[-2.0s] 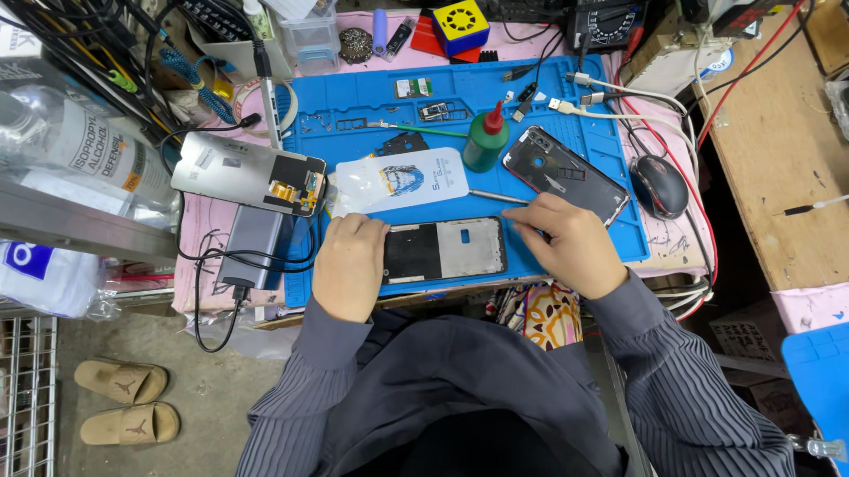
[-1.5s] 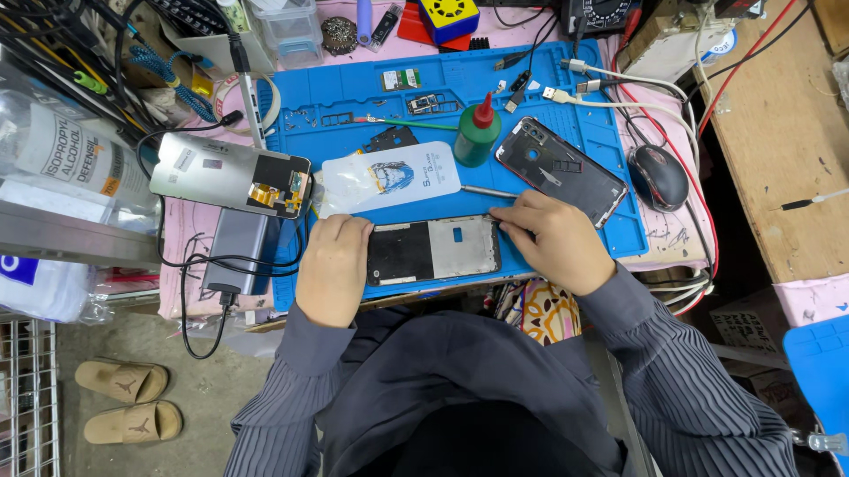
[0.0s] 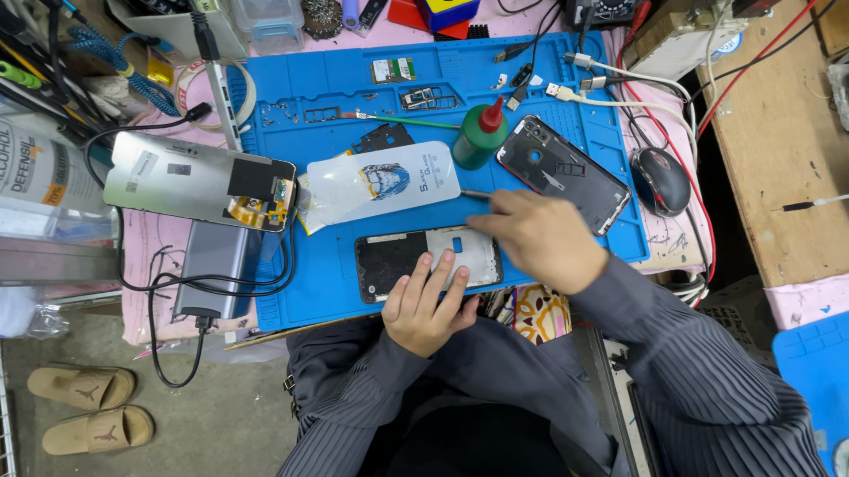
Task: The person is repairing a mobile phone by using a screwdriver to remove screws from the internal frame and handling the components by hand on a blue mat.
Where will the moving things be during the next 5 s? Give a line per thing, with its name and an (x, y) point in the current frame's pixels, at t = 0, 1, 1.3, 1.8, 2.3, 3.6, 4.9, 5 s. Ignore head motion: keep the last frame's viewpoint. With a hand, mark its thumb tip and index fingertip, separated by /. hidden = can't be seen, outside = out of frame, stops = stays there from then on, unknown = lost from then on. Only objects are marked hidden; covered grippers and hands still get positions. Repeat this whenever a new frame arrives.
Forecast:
thin flat metal scraper tool: hidden hidden hidden (485, 222) (478, 222) (462, 217) (489, 219) (488, 218)
right hand: (497, 232)/(472, 222) (419, 248)/(391, 234) (462, 220)/(443, 204) (499, 229)/(487, 219) (484, 231)/(478, 223) (481, 228)/(471, 213) (504, 230)/(486, 215) (505, 229)/(486, 214)

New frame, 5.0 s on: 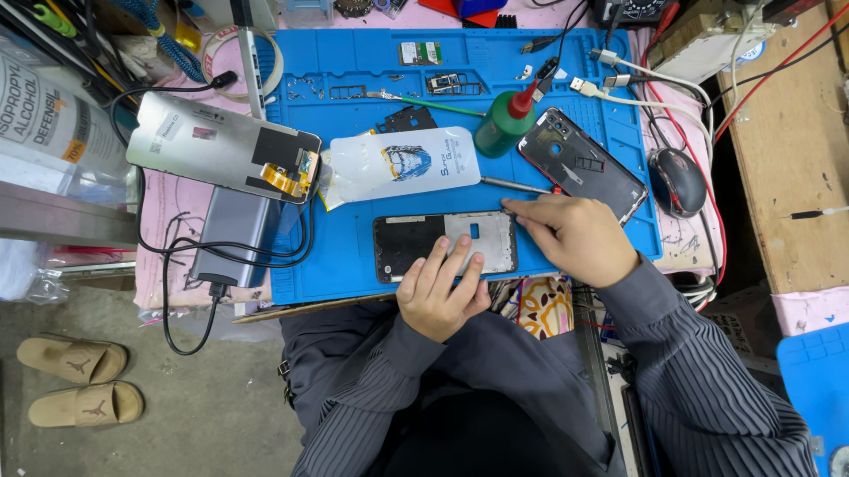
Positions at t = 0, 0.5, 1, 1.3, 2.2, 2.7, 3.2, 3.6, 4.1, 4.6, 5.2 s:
thin flat metal scraper tool: (509, 209) (506, 211) (507, 211) (504, 214) (495, 213) (494, 210) (461, 213) hidden hidden hidden hidden
right hand: (526, 221)/(508, 205) (527, 222)/(507, 206) (522, 220)/(511, 211) (514, 221)/(509, 215) (505, 218)/(492, 208) (499, 219)/(488, 202) (482, 220)/(470, 209) (467, 222)/(454, 211) (459, 224)/(447, 213) (456, 223)/(444, 210) (417, 224)/(406, 213)

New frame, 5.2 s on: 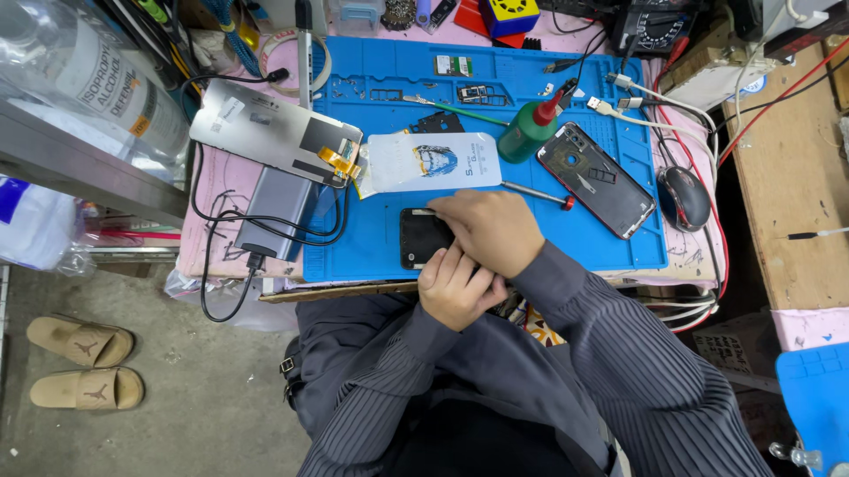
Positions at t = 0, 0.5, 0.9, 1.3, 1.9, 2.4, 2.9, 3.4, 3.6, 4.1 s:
thin flat metal scraper tool: hidden hidden (441, 199) (538, 202) (546, 212) (536, 211) (528, 213) (526, 212) hidden hidden
left hand: (496, 271)/(492, 254) (502, 275)/(490, 266) (498, 269)/(495, 250) (499, 262)/(483, 214) (511, 271)/(488, 212) (499, 276)/(492, 231) stops
right hand: (448, 218)/(438, 208) (431, 218)/(421, 206) (461, 205)/(447, 193) (554, 221)/(540, 200) (564, 228)/(552, 210) (550, 229)/(536, 209) (545, 225)/(529, 209) (549, 225)/(527, 208) (545, 224)/(522, 207) (547, 223)/(520, 208)

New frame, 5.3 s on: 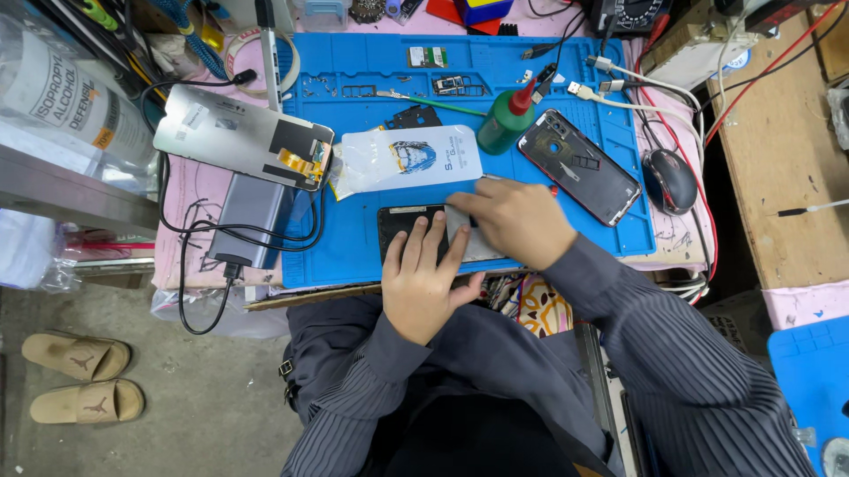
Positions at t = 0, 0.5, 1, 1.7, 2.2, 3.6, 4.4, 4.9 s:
black and silver phone frame: (444, 237) (444, 237) (442, 236) (437, 229) (436, 230) (436, 228) (435, 231) (425, 229)
thin flat metal scraper tool: hidden hidden hidden hidden hidden hidden (407, 210) (386, 206)
left hand: (477, 270)/(461, 227) (476, 272)/(455, 229) (473, 271)/(455, 229) (473, 268)/(450, 234) (472, 268)/(451, 235) (464, 264)/(446, 222) (362, 239)/(348, 229) (396, 254)/(381, 230)
right hand: (475, 217)/(455, 200) (452, 223)/(432, 203) (448, 218)/(425, 199) (419, 213)/(395, 197) (418, 213)/(395, 198) (408, 191)/(390, 188) (425, 216)/(417, 207) (397, 207)/(383, 200)

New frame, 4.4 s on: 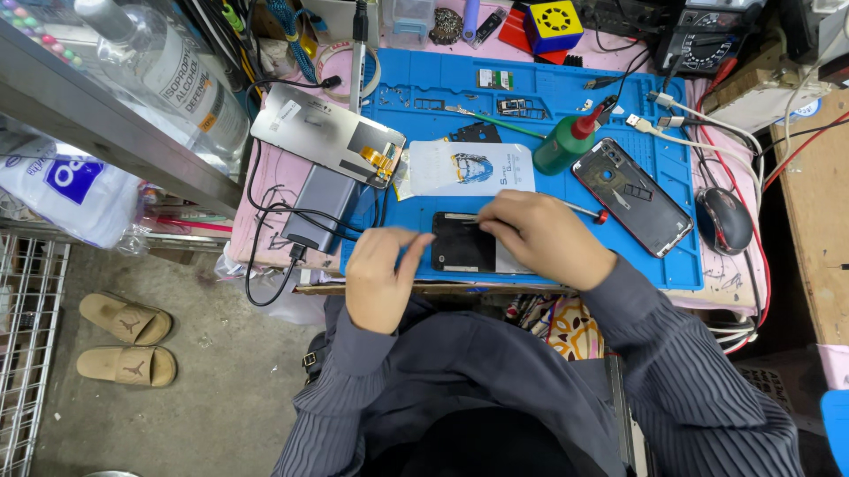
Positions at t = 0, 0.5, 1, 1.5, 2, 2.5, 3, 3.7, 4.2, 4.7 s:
thin flat metal scraper tool: (470, 221) (448, 215) (442, 213) (447, 213) (448, 215) (451, 214) (462, 276) (513, 172) (507, 165) (493, 149)
left hand: (425, 242)/(413, 231) (452, 262)/(442, 237) (452, 261)/(441, 234) (454, 262)/(442, 234) (454, 265)/(441, 237) (452, 262)/(439, 236) (447, 277)/(441, 273) (435, 255)/(419, 229) stops
right hand: (487, 229)/(479, 220) (459, 218)/(446, 209) (454, 216)/(446, 210) (456, 213)/(451, 212) (456, 217)/(449, 214) (463, 217)/(454, 213) (480, 279)/(477, 268) (441, 219)/(442, 213) stops

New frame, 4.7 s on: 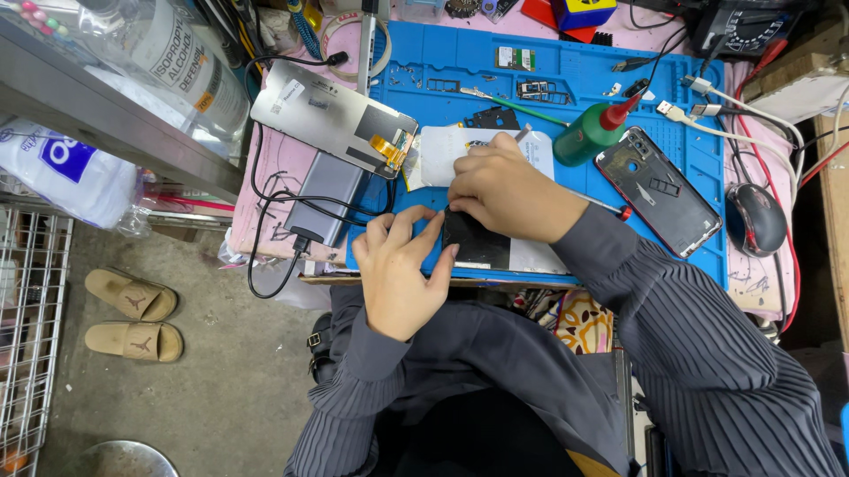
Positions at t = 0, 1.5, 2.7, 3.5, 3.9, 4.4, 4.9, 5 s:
thin flat metal scraper tool: (520, 136) (501, 134) (505, 135) (526, 197) (540, 156) (531, 142) (521, 136) (518, 137)
left hand: (453, 250)/(440, 217) (456, 254)/(444, 221) (455, 253)/(443, 221) (444, 260)/(443, 247) (467, 261)/(455, 231) stops
right hand: (456, 211)/(459, 208) (455, 225)/(464, 219) (462, 231)/(461, 215) (489, 231)/(487, 223) (471, 209)/(463, 201) (470, 211)/(464, 207) (471, 211)/(470, 209) (469, 212)/(470, 211)

